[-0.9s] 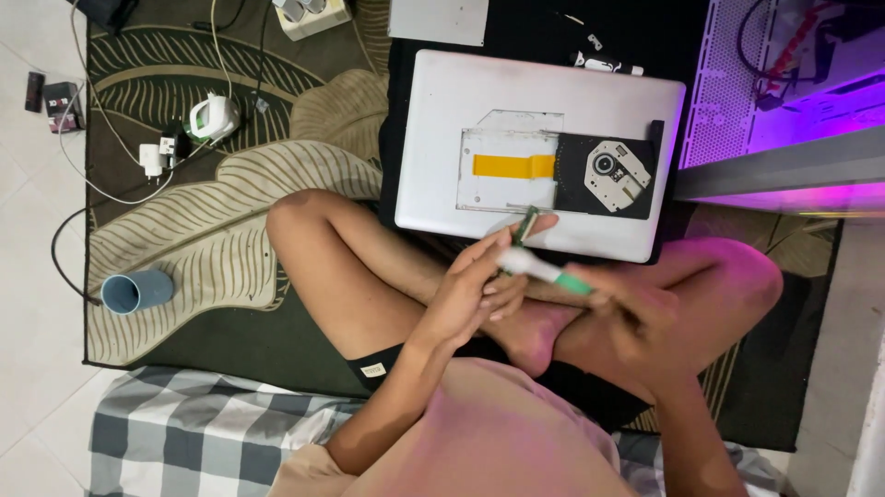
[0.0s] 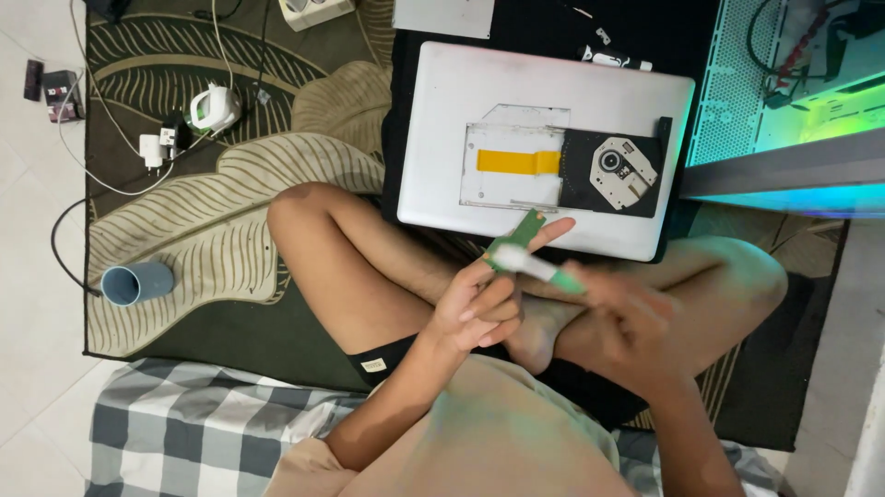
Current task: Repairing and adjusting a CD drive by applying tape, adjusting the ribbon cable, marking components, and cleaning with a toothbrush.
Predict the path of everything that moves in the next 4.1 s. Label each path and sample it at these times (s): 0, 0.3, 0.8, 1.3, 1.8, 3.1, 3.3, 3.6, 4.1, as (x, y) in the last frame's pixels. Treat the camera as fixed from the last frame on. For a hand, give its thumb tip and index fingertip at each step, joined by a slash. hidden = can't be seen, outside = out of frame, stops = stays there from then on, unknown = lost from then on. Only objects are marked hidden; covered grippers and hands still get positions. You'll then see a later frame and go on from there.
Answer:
green and white toothbrush: (564, 280) (600, 248) (575, 275) (598, 254) (556, 283) (579, 256) (576, 257) (586, 252) (636, 231)
small green circuit board: (517, 239) (519, 245) (521, 235) (519, 239) (510, 238) (513, 210) (508, 205) (506, 205) (575, 270)
left hand: (504, 245)/(542, 250) (517, 243)/(563, 224) (530, 269)/(532, 206) (523, 267)/(541, 228) (521, 245)/(514, 239) (484, 224)/(505, 198) (482, 222)/(501, 195) (485, 224)/(510, 202) (550, 274)/(564, 257)
right hand: (587, 288)/(577, 275) (643, 288)/(616, 249) (645, 293)/(594, 272) (643, 279)/(616, 247) (576, 307)/(564, 281) (599, 275)/(584, 246) (603, 278)/(590, 252) (611, 270)/(598, 239) (600, 253)/(597, 245)

